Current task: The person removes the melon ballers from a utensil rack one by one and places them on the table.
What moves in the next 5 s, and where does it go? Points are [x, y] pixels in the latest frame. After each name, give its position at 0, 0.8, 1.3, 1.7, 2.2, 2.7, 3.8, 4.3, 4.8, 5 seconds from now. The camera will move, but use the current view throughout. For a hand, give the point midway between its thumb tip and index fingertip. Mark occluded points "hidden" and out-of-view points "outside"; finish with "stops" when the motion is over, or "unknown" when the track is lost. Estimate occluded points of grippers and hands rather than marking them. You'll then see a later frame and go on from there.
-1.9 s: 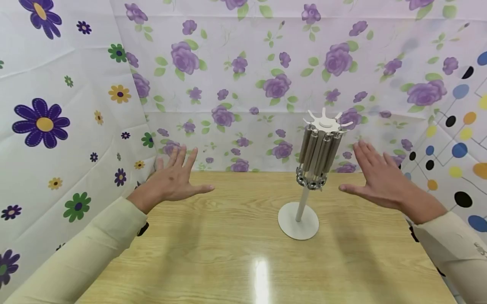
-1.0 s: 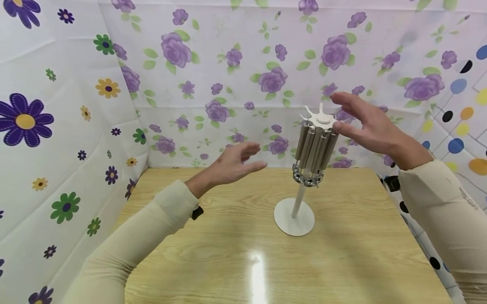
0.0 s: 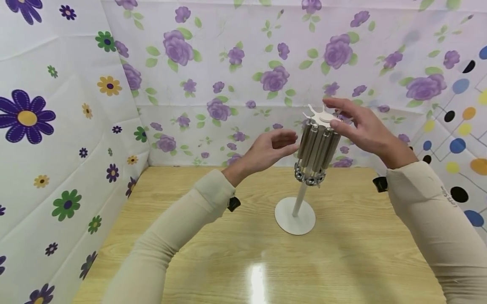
steel melon baller: [304, 149] [302, 149] [280, 147] [262, 160] [253, 178] [253, 195] [258, 213] [258, 218] stops
left hand: [293, 141] [302, 137] [280, 138] [264, 151] [255, 168] [254, 181] [257, 199] [257, 204] stops
right hand: [321, 112] [324, 113] [321, 113] [323, 114] [323, 114] [327, 113] [332, 114] [336, 115] stops

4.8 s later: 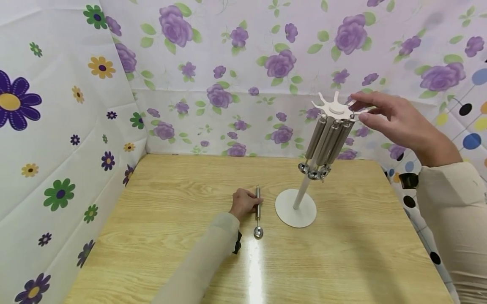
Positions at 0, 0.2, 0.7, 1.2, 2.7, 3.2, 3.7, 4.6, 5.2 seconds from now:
steel melon baller: hidden hidden [313, 146] [313, 146] [312, 145] [299, 145] [277, 158] [257, 182] [246, 199]
left hand: [258, 199] [259, 200] [257, 197] [269, 178] [304, 154] [293, 154] [271, 166] [253, 185] [244, 202]

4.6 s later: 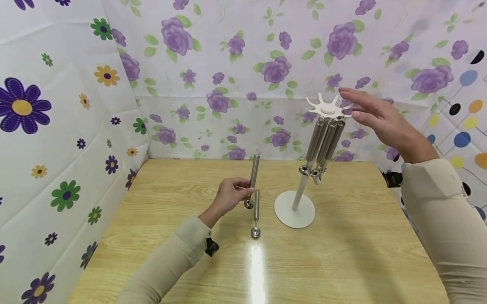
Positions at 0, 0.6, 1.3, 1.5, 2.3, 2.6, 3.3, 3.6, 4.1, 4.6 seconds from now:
steel melon baller: [253, 180] [244, 197] [240, 207] [238, 209] [237, 210] [236, 211] stops
left hand: [251, 186] [243, 203] [241, 210] [239, 212] [239, 213] [240, 208] [269, 179] [278, 161] [294, 148] [303, 148]

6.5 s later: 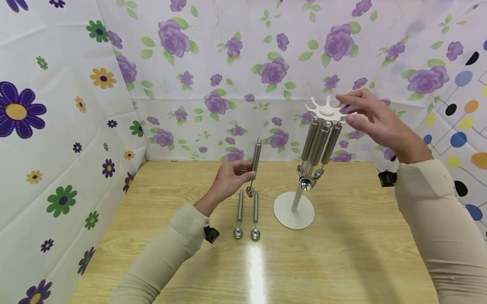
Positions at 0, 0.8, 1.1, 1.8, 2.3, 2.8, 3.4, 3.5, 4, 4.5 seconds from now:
steel melon baller: [254, 168] [247, 180] [246, 182] [240, 187] [237, 192] [232, 197] [229, 202] [228, 203] [224, 208] [223, 211]
left hand: [253, 170] [245, 181] [244, 183] [239, 187] [236, 192] [231, 196] [227, 202] [227, 202] [223, 206] [223, 208]
right hand: [336, 108] [330, 110] [327, 113] [324, 112] [324, 106] stops

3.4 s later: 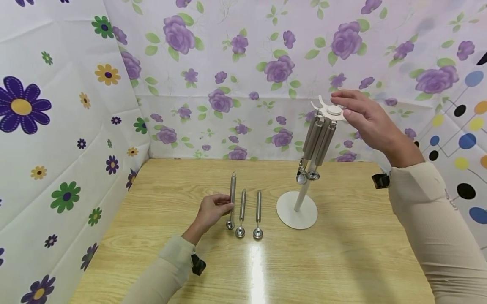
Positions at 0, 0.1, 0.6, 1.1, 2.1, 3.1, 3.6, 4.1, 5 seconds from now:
steel melon baller: [232, 201] [231, 202] [227, 206] [226, 210] [226, 212] stops
left hand: [231, 201] [230, 201] [226, 205] [226, 207] [226, 209] [243, 186] [266, 172] [284, 159] [304, 143]

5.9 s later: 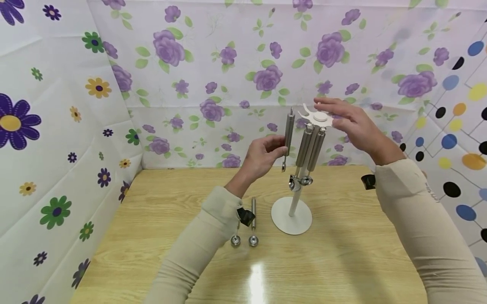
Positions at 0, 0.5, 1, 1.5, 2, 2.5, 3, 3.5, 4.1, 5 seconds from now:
steel melon baller: [288, 142] [271, 154] [255, 168] [246, 177] [232, 188] [226, 194] [219, 199] [213, 205] [209, 214] [208, 219]
left hand: [284, 145] [269, 157] [253, 170] [243, 179] [231, 187] [224, 192] [217, 199] [211, 204] [208, 210] [208, 216]
right hand: [317, 113] [317, 113] [317, 113] [316, 113] [325, 103] [328, 107] [328, 113] stops

